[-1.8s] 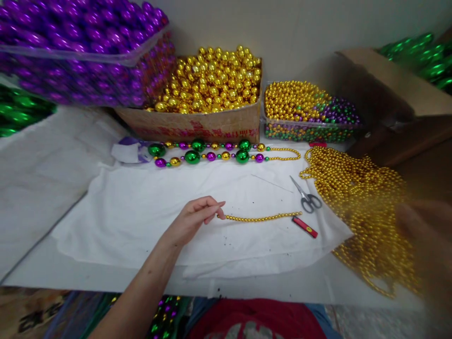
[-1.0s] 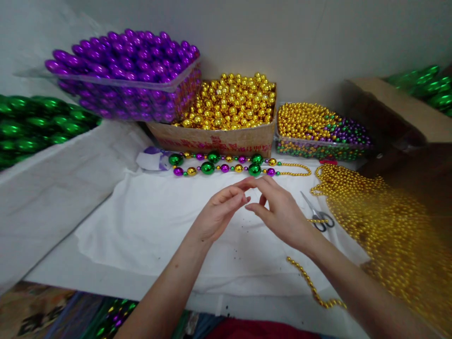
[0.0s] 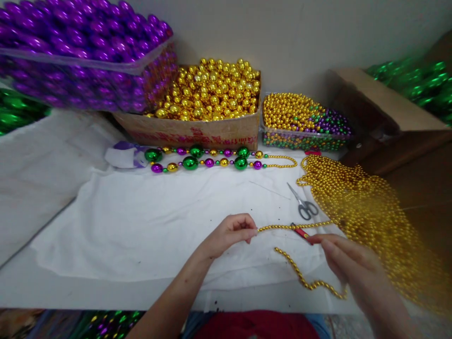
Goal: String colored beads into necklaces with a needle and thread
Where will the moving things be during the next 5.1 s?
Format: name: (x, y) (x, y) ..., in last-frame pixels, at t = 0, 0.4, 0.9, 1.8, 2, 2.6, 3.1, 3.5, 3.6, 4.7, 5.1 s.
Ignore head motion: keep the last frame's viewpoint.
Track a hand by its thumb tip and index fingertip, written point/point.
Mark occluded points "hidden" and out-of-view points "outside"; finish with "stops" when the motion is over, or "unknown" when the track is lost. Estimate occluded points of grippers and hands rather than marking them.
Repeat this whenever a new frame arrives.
black-handled scissors: (303, 204) (303, 204) (303, 204) (306, 203) (321, 217) (231, 282) (224, 273) (225, 278) (226, 278) (300, 237) (327, 229)
left hand: (257, 233)/(255, 234) (238, 224)/(236, 225) (202, 231)/(204, 230) (208, 248)/(209, 251) (208, 248)/(212, 244) (212, 251)/(204, 239) (213, 254)/(205, 241) (210, 252)/(202, 241) (211, 253)/(204, 241) (176, 296)/(170, 306) unknown
right hand: (318, 241)/(306, 243) (253, 277)/(244, 285) (247, 280)/(240, 276) (311, 210)/(310, 207) (316, 221)/(317, 210) (240, 279)/(234, 283) (227, 276)/(224, 272) (227, 281)/(224, 276) (228, 280)/(224, 277) (305, 252)/(298, 237) (323, 240)/(324, 225)

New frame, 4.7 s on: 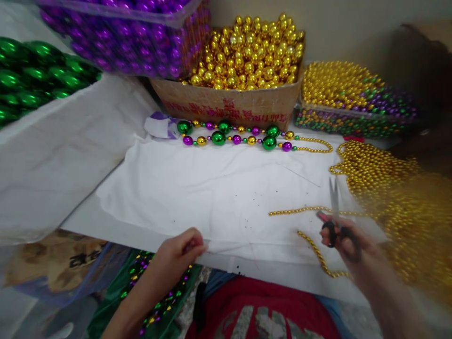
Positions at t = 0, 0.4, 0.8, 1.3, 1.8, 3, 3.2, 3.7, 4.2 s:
black-handled scissors: (336, 221) (370, 219) (344, 177) (316, 173) (369, 207) (379, 318) (380, 315) (364, 279) (390, 256)
strand of small gold beads: (305, 209) (305, 209) (306, 208) (307, 206) (307, 206) (309, 205) (310, 205) (310, 204) (317, 205)
right hand: (340, 237)/(331, 222) (361, 230)/(362, 215) (336, 185)/(340, 175) (318, 181)/(316, 175) (364, 218)/(362, 203) outside/(368, 323) (371, 322)/(361, 308) (356, 291)/(350, 275) (386, 277)/(361, 250)

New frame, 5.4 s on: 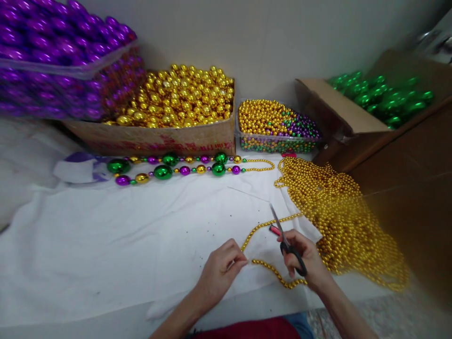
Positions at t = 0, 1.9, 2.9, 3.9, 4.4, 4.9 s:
black-handled scissors: (285, 241) (277, 196) stops
strand of small gold beads: (260, 226) (267, 223) (259, 180) (228, 240) (310, 243) (305, 252)
left hand: (246, 259)/(245, 267) (249, 257)/(251, 263) (209, 170)/(211, 152) (198, 253)/(199, 266) unknown

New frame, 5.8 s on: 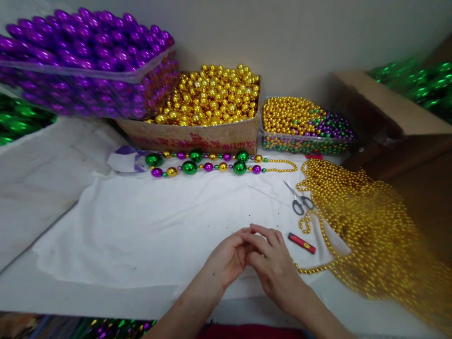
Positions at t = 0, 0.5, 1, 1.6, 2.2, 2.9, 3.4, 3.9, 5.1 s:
long thin needle: (267, 194) (262, 188) (267, 191) (268, 225) (258, 254) (260, 259) (260, 259) (260, 256) (259, 260)
left hand: (255, 237)/(256, 233) (278, 199)/(282, 203) (271, 196)/(266, 198) (275, 224)/(270, 234) (269, 238)/(273, 239) (272, 244)/(273, 244) stops

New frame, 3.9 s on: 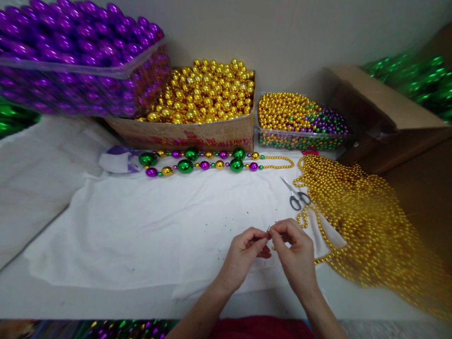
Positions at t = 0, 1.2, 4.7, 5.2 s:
right hand: (275, 232)/(271, 237) (274, 235)/(270, 240) (369, 263)/(362, 262) unknown

